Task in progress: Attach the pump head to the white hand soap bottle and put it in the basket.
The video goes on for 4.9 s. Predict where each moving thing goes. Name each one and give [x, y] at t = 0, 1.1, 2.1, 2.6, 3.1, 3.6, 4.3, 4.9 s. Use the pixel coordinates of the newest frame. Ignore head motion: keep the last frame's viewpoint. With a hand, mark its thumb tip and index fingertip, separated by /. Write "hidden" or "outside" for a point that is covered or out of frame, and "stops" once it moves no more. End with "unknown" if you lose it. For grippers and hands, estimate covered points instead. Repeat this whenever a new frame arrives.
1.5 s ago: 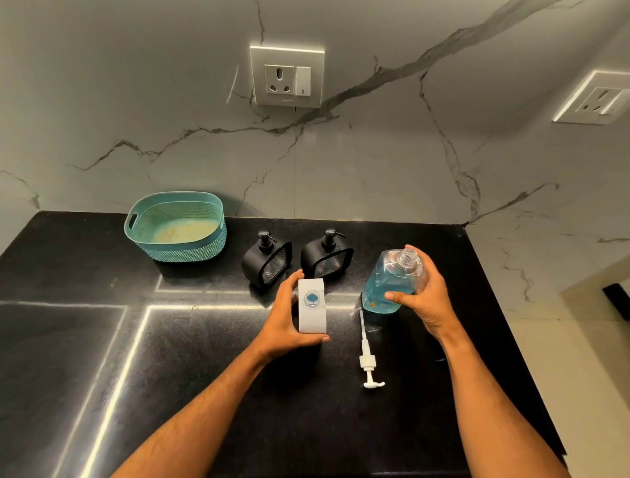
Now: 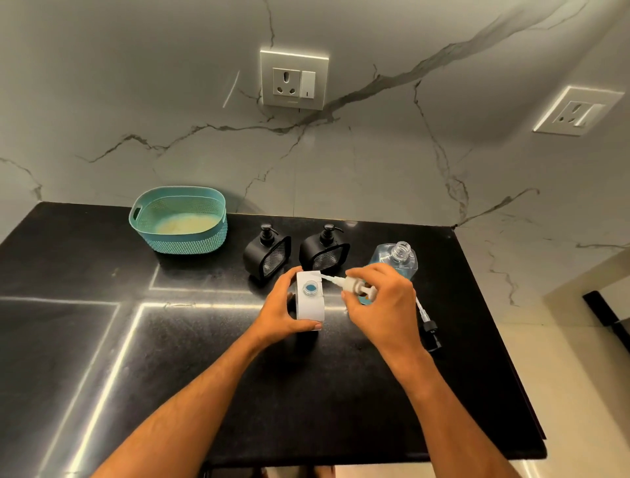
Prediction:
white soap dispenser bottle: [309, 299] [307, 299] [309, 300] [306, 303] [304, 299] [309, 300] [223, 273] [192, 206]
white pump head: [352, 285] [312, 281] [312, 282] [311, 283] [312, 281] [311, 290] [219, 248] [186, 175]
left hand: [319, 325]/[303, 271] [321, 326]/[303, 269] [321, 325]/[304, 269] [322, 326]/[309, 270] [321, 326]/[304, 270] [316, 326]/[301, 274] [238, 295]/[214, 235] [204, 221]/[189, 169]
right hand: [345, 291]/[349, 273] [288, 296]/[317, 277] [303, 298]/[314, 265] [310, 294]/[309, 278] [303, 295]/[313, 284] [292, 313]/[312, 275] [222, 314]/[227, 236] [199, 226]/[191, 174]

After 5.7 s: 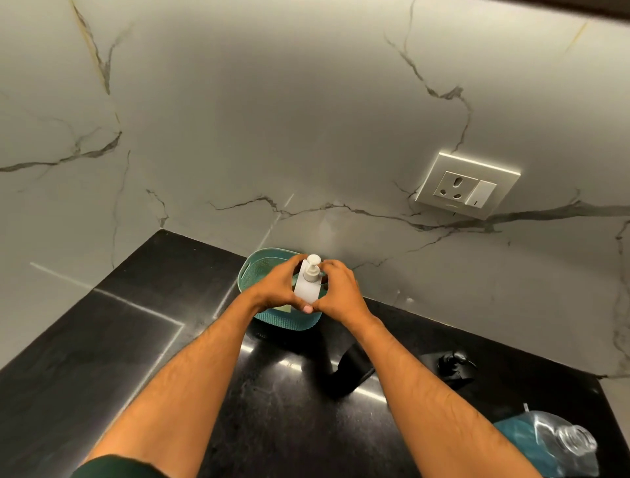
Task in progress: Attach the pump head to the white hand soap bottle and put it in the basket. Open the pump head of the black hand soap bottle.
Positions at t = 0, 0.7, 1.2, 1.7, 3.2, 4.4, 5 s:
black soap dispenser bottle: [445, 373] [445, 373] [445, 373] [445, 373] [439, 380] outside outside
black pump head with short tube: [458, 364] [458, 364] [458, 364] [458, 364] [446, 359] [458, 454] outside
left hand: [314, 313]/[313, 264] [297, 314]/[313, 274] [302, 313]/[300, 270] [334, 321]/[304, 264] [432, 391]/[425, 346] outside/[428, 451] outside/[442, 469]
right hand: [303, 306]/[315, 272] [308, 308]/[319, 276] [311, 307]/[323, 273] [362, 330]/[379, 285] [446, 399]/[459, 363] [431, 476]/[462, 461] outside

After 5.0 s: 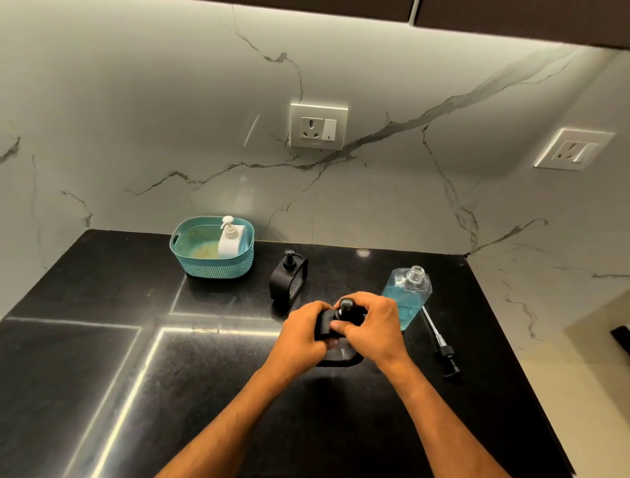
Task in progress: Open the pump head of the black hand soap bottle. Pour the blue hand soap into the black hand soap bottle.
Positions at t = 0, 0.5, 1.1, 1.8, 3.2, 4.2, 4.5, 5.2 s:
black soap dispenser bottle: [337, 339] [333, 333] [333, 333] [334, 333] [317, 332] [320, 342] [320, 343] [329, 321]
black pump head with short tube: [346, 307] [345, 305] [344, 303] [342, 309] [365, 348] [359, 358] [361, 357] [370, 373]
left hand: [336, 341]/[333, 315] [332, 335]/[334, 310] [331, 335]/[332, 312] [333, 338]/[333, 313] [337, 354]/[303, 324] [340, 383]/[307, 310] [340, 380]/[311, 310] [345, 352]/[319, 290]
right hand: [331, 324]/[338, 311] [328, 307]/[340, 283] [323, 312]/[345, 256] [325, 313]/[338, 300] [356, 365]/[369, 358] [353, 363]/[370, 354] [354, 359]/[371, 351] [397, 315]/[419, 277]

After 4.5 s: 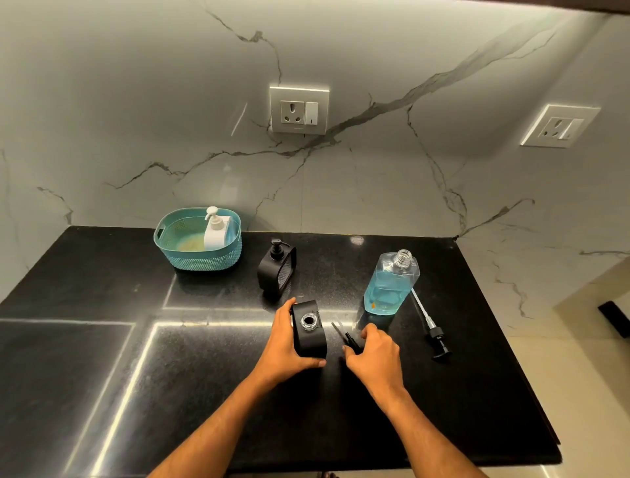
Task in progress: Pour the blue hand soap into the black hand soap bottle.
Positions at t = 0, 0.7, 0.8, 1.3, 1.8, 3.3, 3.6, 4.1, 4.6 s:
clear bottle of blue soap: [392, 283] [393, 281] [394, 281] [395, 285] [389, 268] [369, 286] [369, 286] [371, 286] [374, 283]
black soap dispenser bottle: [309, 330] [319, 307] [320, 308] [328, 305] [323, 297] [309, 301] [309, 301] [313, 302] [314, 301]
black pump head with short tube: [351, 342] [361, 358] stops
left hand: [329, 366]/[299, 298] [334, 338]/[307, 278] [336, 337]/[308, 277] [347, 335]/[315, 273] [346, 327]/[310, 264] [331, 334]/[295, 264] stops
right hand: [344, 345]/[361, 336] [386, 300]/[407, 261] [385, 295]/[404, 261] [375, 295]/[395, 273] [367, 280]/[390, 254] [356, 291]/[366, 251] stops

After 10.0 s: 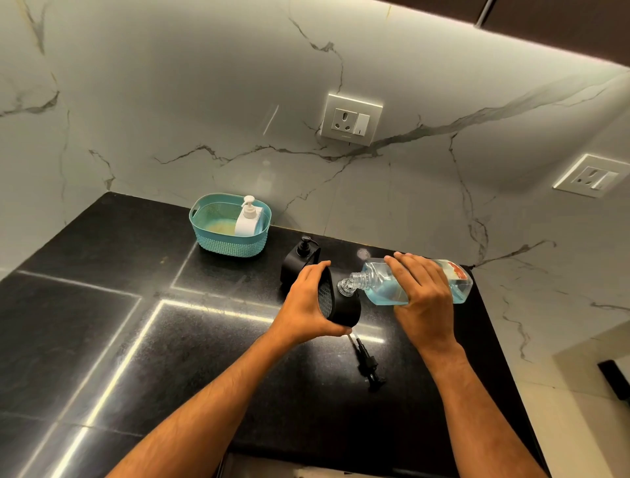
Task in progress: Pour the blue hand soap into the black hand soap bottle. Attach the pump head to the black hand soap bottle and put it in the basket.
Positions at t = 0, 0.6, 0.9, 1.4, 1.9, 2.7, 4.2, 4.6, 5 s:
clear bottle of blue soap: [411, 282] [411, 282] [411, 283] [400, 283] [409, 271] [392, 242] stops
black soap dispenser bottle: [340, 298] [340, 298] [340, 298] [344, 296] [344, 298] [347, 285] [347, 290] [341, 308] [332, 314]
black pump head with short tube: [368, 366] [368, 366] [368, 366] [368, 366] [368, 366] [368, 366] [368, 366] [361, 346] [367, 343]
left hand: [352, 329]/[328, 262] [353, 328]/[329, 262] [353, 330]/[329, 263] [358, 327]/[335, 260] [360, 329]/[339, 265] [355, 311]/[343, 255] [359, 318]/[342, 259] [354, 339]/[335, 275] [345, 346]/[326, 283]
right hand: [389, 296]/[396, 257] [389, 296]/[396, 256] [389, 298]/[395, 258] [387, 297]/[396, 259] [391, 279]/[414, 252] [381, 253]/[398, 228] [385, 300]/[396, 288] [350, 358]/[370, 338] [375, 358]/[369, 345]

